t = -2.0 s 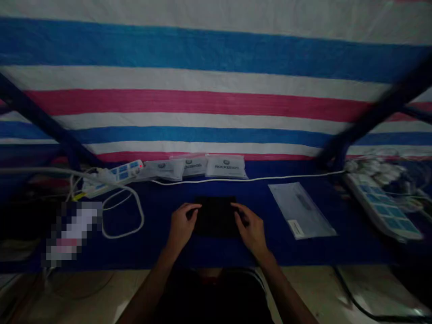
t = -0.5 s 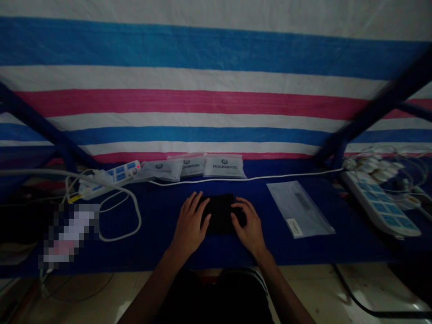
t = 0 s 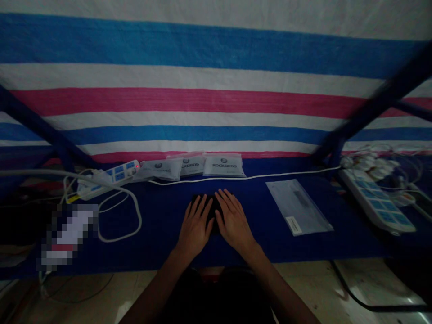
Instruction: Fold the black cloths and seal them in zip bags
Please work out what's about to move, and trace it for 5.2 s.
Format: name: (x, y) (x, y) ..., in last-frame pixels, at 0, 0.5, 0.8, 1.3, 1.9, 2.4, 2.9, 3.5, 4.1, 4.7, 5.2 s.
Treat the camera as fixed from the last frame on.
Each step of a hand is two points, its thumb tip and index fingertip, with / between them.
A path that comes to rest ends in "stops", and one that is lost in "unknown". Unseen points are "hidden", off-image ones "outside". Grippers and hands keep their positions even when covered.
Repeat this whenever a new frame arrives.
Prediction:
black cloth: (213, 212) (214, 213) (214, 214) (217, 214) (217, 228) (218, 224) (213, 215) (213, 216) (214, 218) (216, 217) (217, 212)
left hand: (211, 218)/(213, 200) (211, 219)/(212, 200) (211, 219)/(212, 201) (224, 241)/(233, 218) (213, 267)/(223, 261) (204, 238)/(207, 230) (200, 222)/(197, 224) (200, 218)/(196, 210) (197, 218)/(200, 214) (202, 226)/(210, 213) (212, 228)/(219, 212)
right hand: (219, 211)/(214, 194) (218, 212)/(220, 194) (218, 213)/(220, 194) (246, 205)/(245, 194) (249, 205)/(247, 199) (243, 214)/(234, 205) (224, 224)/(223, 216) (228, 217)/(227, 213) (230, 214)/(230, 212) (228, 212)/(227, 210) (226, 219)/(223, 203)

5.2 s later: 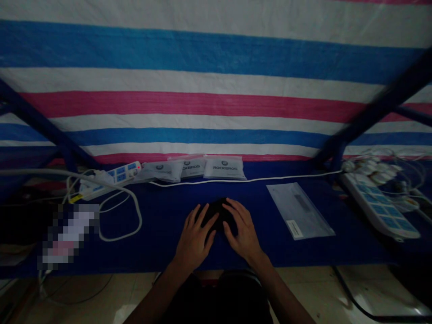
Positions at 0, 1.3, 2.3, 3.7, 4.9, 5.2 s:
black cloth: (217, 214) (217, 216) (206, 214) (203, 227) (233, 220) (232, 223)
translucent zip bag with white label: (299, 211) (299, 211) (259, 213) (235, 217) (196, 227) (196, 226)
left hand: (212, 230)/(218, 214) (207, 232)/(215, 213) (191, 226)/(198, 215) (193, 218)/(190, 207) (218, 228)/(215, 209) (210, 226)/(214, 223)
right hand: (225, 221)/(222, 205) (240, 213)/(245, 198) (236, 228)/(244, 213) (202, 229)/(202, 217) (234, 219)/(240, 216) (232, 220)/(238, 218)

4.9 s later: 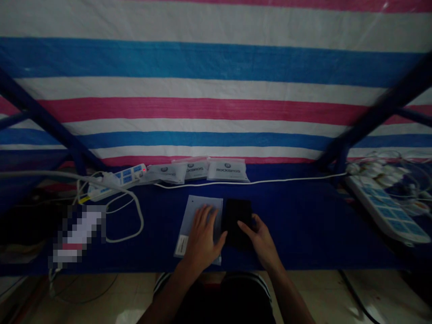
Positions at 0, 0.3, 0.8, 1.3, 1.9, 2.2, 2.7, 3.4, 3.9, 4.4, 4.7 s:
black cloth: (237, 222) (236, 225) (233, 235) (231, 230) (225, 228) (226, 229) (221, 229) (220, 220) (220, 221) (218, 219) (218, 216)
translucent zip bag with white label: (200, 229) (200, 227) (198, 227) (202, 227) (201, 227) (201, 227) (203, 223) (219, 213) (220, 212) (217, 212) (216, 212)
left hand: (222, 230)/(218, 211) (214, 228)/(217, 225) (211, 227)/(215, 225) (215, 232)/(221, 230) (214, 231)/(220, 230) (215, 231)/(221, 230) (216, 235)/(223, 236) (214, 229)/(219, 225) (203, 226)/(204, 226) (208, 233)/(205, 228) (202, 228)/(206, 229)
right hand: (238, 221)/(243, 218) (236, 222)/(242, 220) (232, 231)/(236, 227) (229, 226)/(235, 223) (219, 224)/(222, 214) (228, 220)/(231, 227) (221, 223)/(223, 227) (234, 230)/(230, 214) (235, 232)/(235, 221) (236, 228)/(237, 227) (236, 228)/(237, 228)

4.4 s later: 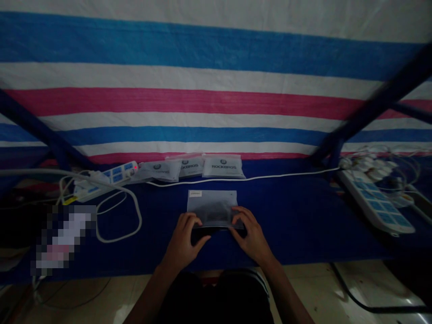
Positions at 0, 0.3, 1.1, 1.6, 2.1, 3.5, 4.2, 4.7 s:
black cloth: (214, 217) (214, 213) (213, 218) (210, 218) (211, 216) (220, 206) (219, 208) (217, 209)
translucent zip bag with white label: (213, 210) (212, 210) (211, 214) (208, 216) (209, 216) (220, 204) (219, 206) (218, 208)
left hand: (204, 231)/(201, 227) (198, 227)/(201, 227) (191, 228)/(195, 232) (187, 231)/(190, 235) (191, 229)/(192, 235) (204, 231)/(206, 235) (203, 233)/(203, 241) (201, 233)/(205, 238)
right hand: (232, 225)/(233, 224) (232, 226)/(233, 225) (233, 229)/(232, 225) (230, 226)/(230, 226) (232, 223)/(232, 225) (211, 237)/(208, 231) (216, 236)/(211, 230) (220, 231)/(218, 225)

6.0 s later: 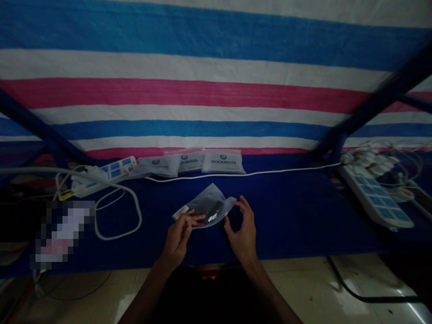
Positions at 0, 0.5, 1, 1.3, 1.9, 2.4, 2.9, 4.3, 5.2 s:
black cloth: (206, 210) (203, 211) (203, 211) (203, 211) (203, 212) (204, 213) (204, 213) (202, 222) (225, 201)
translucent zip bag with white label: (205, 207) (203, 209) (203, 208) (203, 208) (202, 209) (203, 211) (204, 210) (201, 219) (226, 199)
left hand: (193, 225)/(194, 229) (188, 224)/(191, 226) (187, 223)/(188, 227) (185, 222)/(187, 227) (181, 225)/(184, 226) stops
right hand: (228, 216)/(234, 203) (226, 217)/(233, 201) (227, 216)/(234, 202) (229, 215)/(234, 204) (231, 215)/(235, 206) (234, 214)/(238, 207) (235, 214)/(239, 207) (231, 215)/(227, 224) (237, 212)/(233, 202)

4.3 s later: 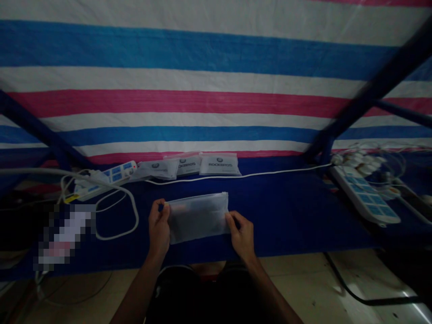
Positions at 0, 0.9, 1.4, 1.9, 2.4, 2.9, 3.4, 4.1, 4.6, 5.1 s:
black cloth: (199, 221) (221, 200) (226, 199) (241, 173) (239, 165) (230, 179) (198, 179) (196, 183) stops
translucent zip bag with white label: (198, 218) (221, 199) (227, 197) (240, 171) (239, 163) (230, 176) (198, 177) (197, 181) stops
right hand: (226, 213)/(223, 223) (232, 210)/(228, 201) (240, 206)/(238, 201) (259, 175)/(257, 176) (256, 163)/(253, 166) (248, 175)/(246, 170) (216, 178)/(213, 173) (213, 212)/(221, 188) (210, 224)/(217, 200) (212, 218)/(217, 200)

